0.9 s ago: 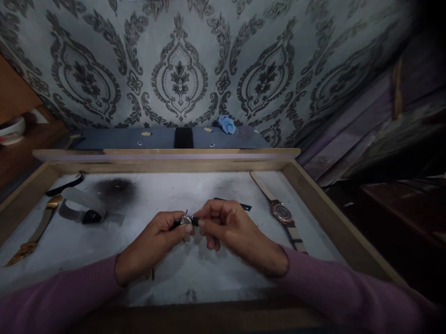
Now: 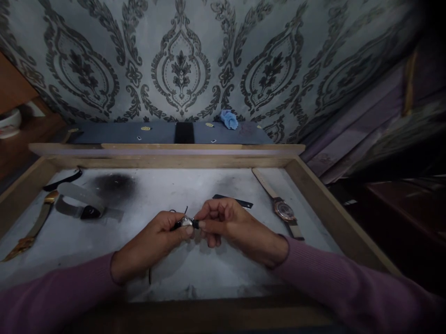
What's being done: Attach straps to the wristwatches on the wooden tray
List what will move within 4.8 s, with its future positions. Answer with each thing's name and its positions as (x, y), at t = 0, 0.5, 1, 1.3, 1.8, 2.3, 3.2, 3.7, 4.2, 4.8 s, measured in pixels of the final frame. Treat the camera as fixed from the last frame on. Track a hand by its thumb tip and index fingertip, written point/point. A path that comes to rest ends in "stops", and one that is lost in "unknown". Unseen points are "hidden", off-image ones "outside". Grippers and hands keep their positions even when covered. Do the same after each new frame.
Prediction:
left hand: (199, 230)/(193, 241) (198, 224)/(198, 238) (198, 222)/(195, 235) (199, 222)/(196, 234) (198, 228)/(194, 242) (198, 227)/(190, 240) (197, 226)/(194, 238) (196, 224)/(192, 236) (195, 223)/(192, 235) (193, 220)/(191, 235)
right hand: (195, 224)/(198, 224) (194, 221)/(198, 217) (194, 219)/(197, 216) (195, 220)/(198, 220) (197, 227)/(198, 223) (194, 223)/(199, 214) (195, 222)/(193, 224) (195, 221)/(192, 223) (195, 220)/(194, 222) (196, 219)/(195, 219)

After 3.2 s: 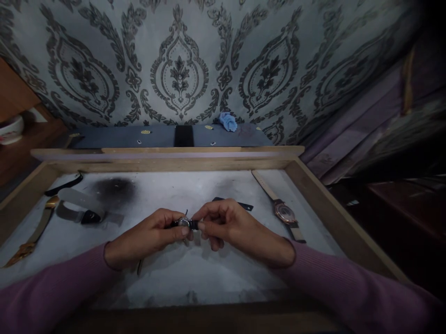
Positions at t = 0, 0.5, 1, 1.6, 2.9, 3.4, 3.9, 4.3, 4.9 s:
silver wristwatch with black strap: (184, 223) (184, 222) (183, 222) (184, 222) (176, 224) (152, 209) (151, 210) (158, 217) (162, 218)
thin metal pin tool: hidden hidden hidden hidden hidden (170, 229) (170, 229) (199, 197) (199, 199)
left hand: (196, 231)/(194, 242) (196, 228)/(192, 240) (194, 227)/(192, 239) (193, 224)/(191, 239) (193, 228)/(188, 237) (169, 212)/(165, 221) (166, 212)/(163, 220) (172, 219)/(166, 228) (176, 223)/(170, 231)
right hand: (195, 226)/(193, 228) (194, 225)/(191, 227) (194, 224)/(194, 226) (195, 223)/(195, 223) (186, 231)/(196, 230) (183, 230)/(185, 232) (194, 227)/(194, 232) (200, 203)/(191, 186) (204, 209)/(192, 193)

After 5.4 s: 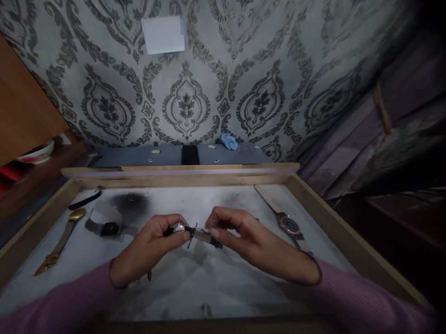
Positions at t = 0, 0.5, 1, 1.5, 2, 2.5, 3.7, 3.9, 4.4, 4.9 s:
right hand: (206, 227)/(215, 240) (209, 222)/(218, 234) (207, 227)/(208, 239) (205, 225)/(207, 238) (205, 228)/(204, 239) (207, 227)/(206, 238) (207, 226)/(206, 236) (207, 225)/(207, 236) stops

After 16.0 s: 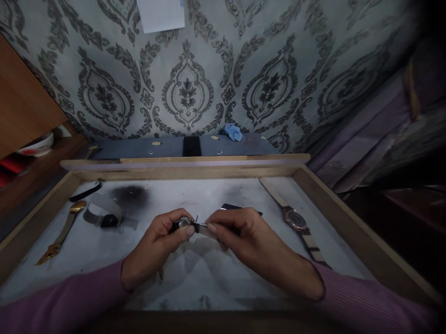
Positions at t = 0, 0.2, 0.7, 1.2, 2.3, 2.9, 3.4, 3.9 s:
right hand: (207, 225)/(210, 245) (206, 225)/(209, 245) (206, 227)/(215, 245) (205, 225)/(211, 243) (204, 224)/(214, 239) (203, 225)/(214, 241) stops

